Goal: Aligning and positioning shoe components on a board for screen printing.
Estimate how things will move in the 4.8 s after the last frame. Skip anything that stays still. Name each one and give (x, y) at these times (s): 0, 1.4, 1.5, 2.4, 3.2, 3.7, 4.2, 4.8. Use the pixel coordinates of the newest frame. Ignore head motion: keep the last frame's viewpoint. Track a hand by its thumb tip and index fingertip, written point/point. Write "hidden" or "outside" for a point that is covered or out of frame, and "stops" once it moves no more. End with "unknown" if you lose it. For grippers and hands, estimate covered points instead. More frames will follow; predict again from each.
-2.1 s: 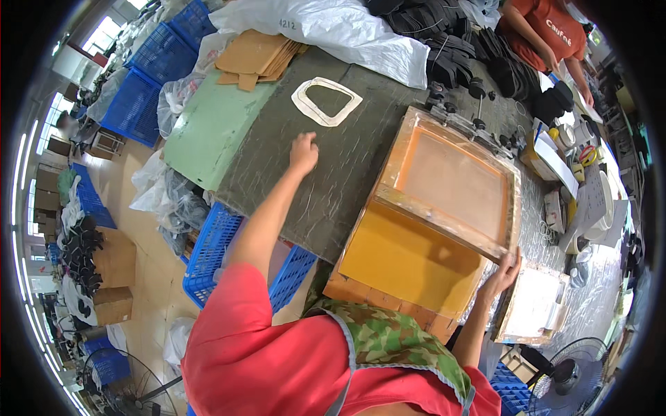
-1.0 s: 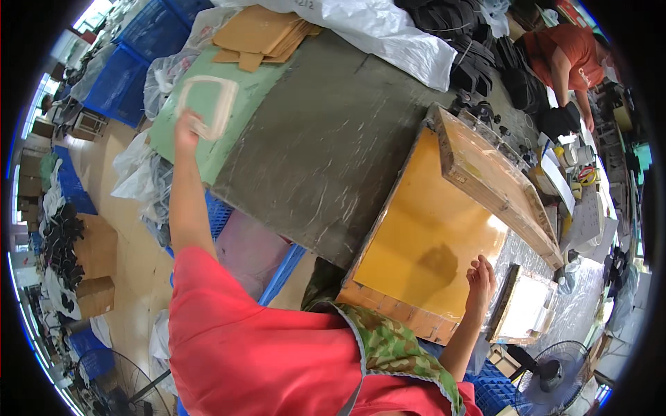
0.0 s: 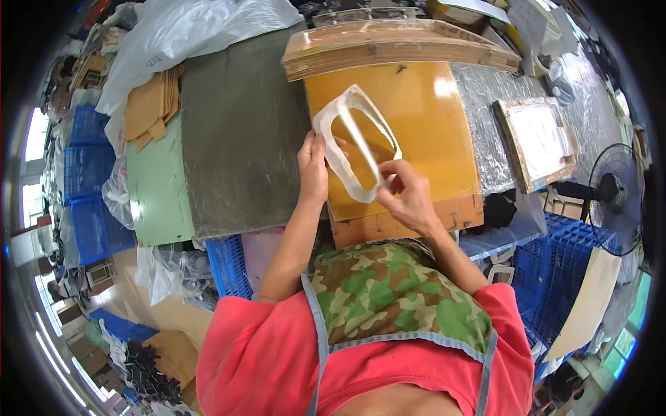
wider white ring-shaped shoe piece: (357, 137) (360, 136) (359, 137) (366, 141) (360, 127) (366, 126) (390, 167) (339, 158)
thinner white ring-shaped shoe piece: (350, 151) (418, 110) (421, 111) (424, 111) (421, 110) stops
left hand: (319, 135)/(331, 132) (307, 121)/(327, 103) (306, 121)/(327, 102) (336, 167)/(329, 145) (368, 173)/(370, 151) (368, 172)/(376, 156) (352, 203)/(356, 191) (324, 196)/(320, 184)
right hand: (381, 189)/(380, 175) (447, 129)/(445, 124) (454, 125)/(456, 117) (404, 160)/(397, 160) (443, 145)/(450, 128) stops

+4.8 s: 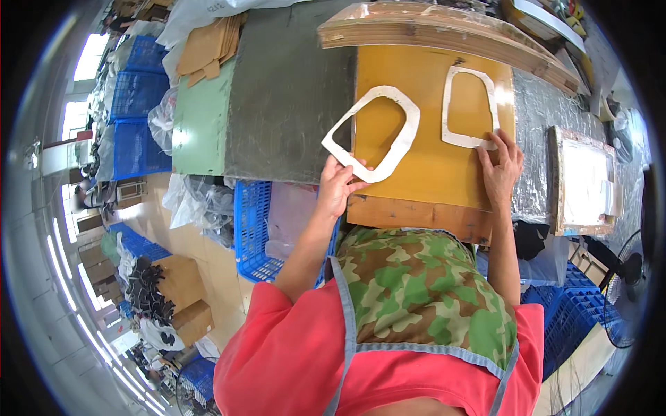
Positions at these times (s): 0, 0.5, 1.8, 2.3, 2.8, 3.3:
wider white ring-shaped shoe piece: (373, 133) (373, 133) (403, 126) (408, 76) (412, 72) (411, 62)
thinner white ring-shaped shoe piece: (469, 107) (471, 109) (471, 109) (482, 86) (475, 80) (472, 73)
left hand: (351, 166)/(351, 154) (353, 169)/(351, 155) (379, 172)/(384, 150) (384, 109)/(387, 96) (385, 104)/(389, 93) (385, 93)/(389, 80)
right hand: (483, 151)/(493, 135) (484, 151)/(493, 136) (481, 152)/(493, 137) (492, 122)/(502, 108) (484, 114)/(494, 100) (480, 107)/(491, 93)

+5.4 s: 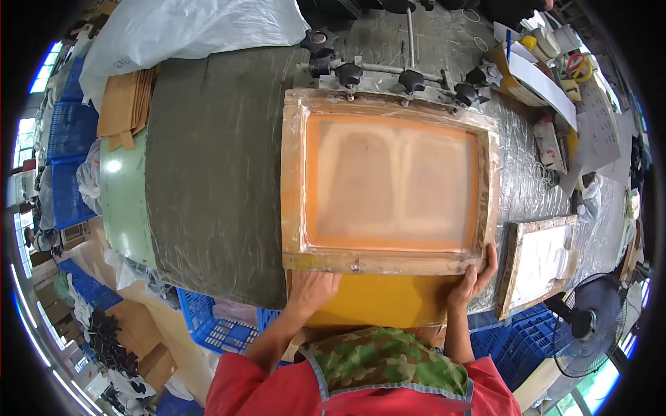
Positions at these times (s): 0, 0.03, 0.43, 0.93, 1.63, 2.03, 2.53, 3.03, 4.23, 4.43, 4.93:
left hand: (339, 267)/(337, 253) (339, 269)/(337, 255) (337, 277)/(333, 263) (336, 284)/(332, 268) (325, 294)/(327, 277) (324, 291)/(332, 271) (355, 292)/(350, 273) (350, 280)/(344, 257) stops

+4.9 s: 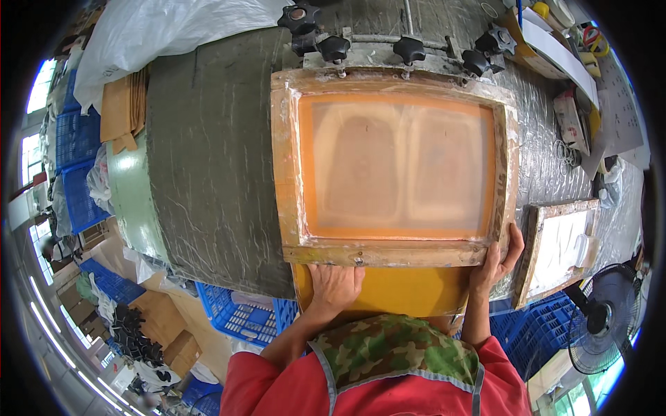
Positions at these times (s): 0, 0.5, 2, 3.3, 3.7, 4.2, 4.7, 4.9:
left hand: (359, 267)/(351, 246) (359, 267)/(348, 242) (358, 282)/(355, 257) (368, 265)/(358, 247) (367, 266)/(357, 243) (374, 257)/(363, 237) (369, 262)/(359, 243) (366, 264)/(356, 243)

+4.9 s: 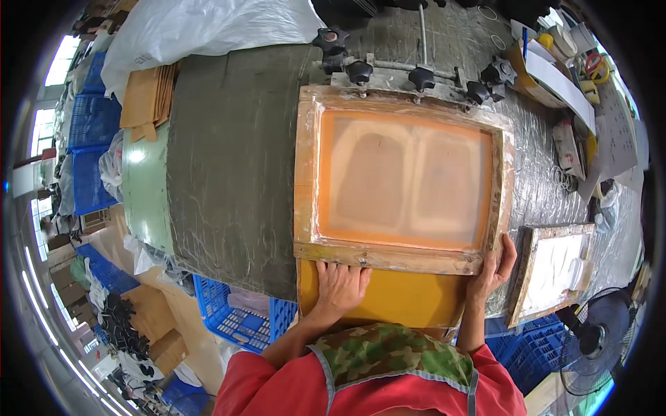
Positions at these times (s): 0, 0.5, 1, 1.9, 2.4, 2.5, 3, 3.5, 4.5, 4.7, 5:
wooden screen printing frame: (406, 180) (404, 182) (402, 181) (404, 177) (406, 164) (407, 164) (406, 173) (404, 181) (401, 184) (399, 182) (400, 179)
left hand: (367, 273)/(359, 253) (366, 273)/(359, 252) (357, 284)/(353, 260) (353, 281)/(353, 257) (358, 272)/(359, 249) (359, 273)/(360, 249) (375, 274)/(367, 250) (371, 274)/(364, 254) (364, 281)/(359, 260) (351, 296)/(354, 275) (350, 293)/(355, 271)
right hand: (492, 252)/(506, 236) (492, 254)/(506, 236) (489, 252)/(505, 236) (481, 240)/(496, 226) (484, 233)/(498, 216) (485, 232)/(499, 216) (489, 241)/(505, 224) (489, 249)/(505, 231) (488, 252)/(504, 233) (484, 250)/(500, 231) (483, 246)/(503, 221)

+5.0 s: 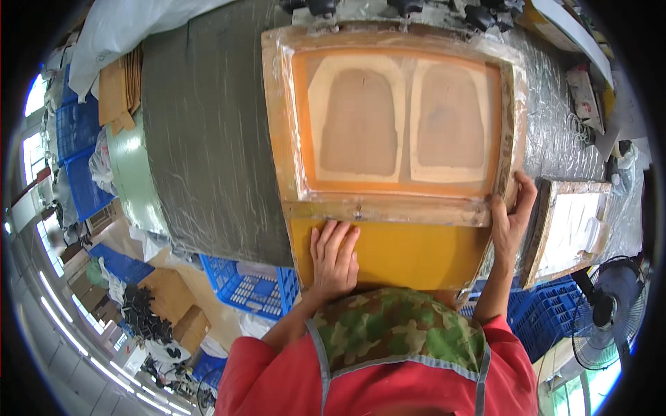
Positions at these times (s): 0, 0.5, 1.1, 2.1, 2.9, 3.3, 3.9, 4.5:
left hand: (351, 256)/(354, 231) (359, 247)/(358, 220) (375, 236)/(366, 214) (371, 233)/(360, 212) (370, 235)/(359, 213) (365, 243)/(353, 218) (349, 248)/(349, 223) (348, 247)/(348, 221)

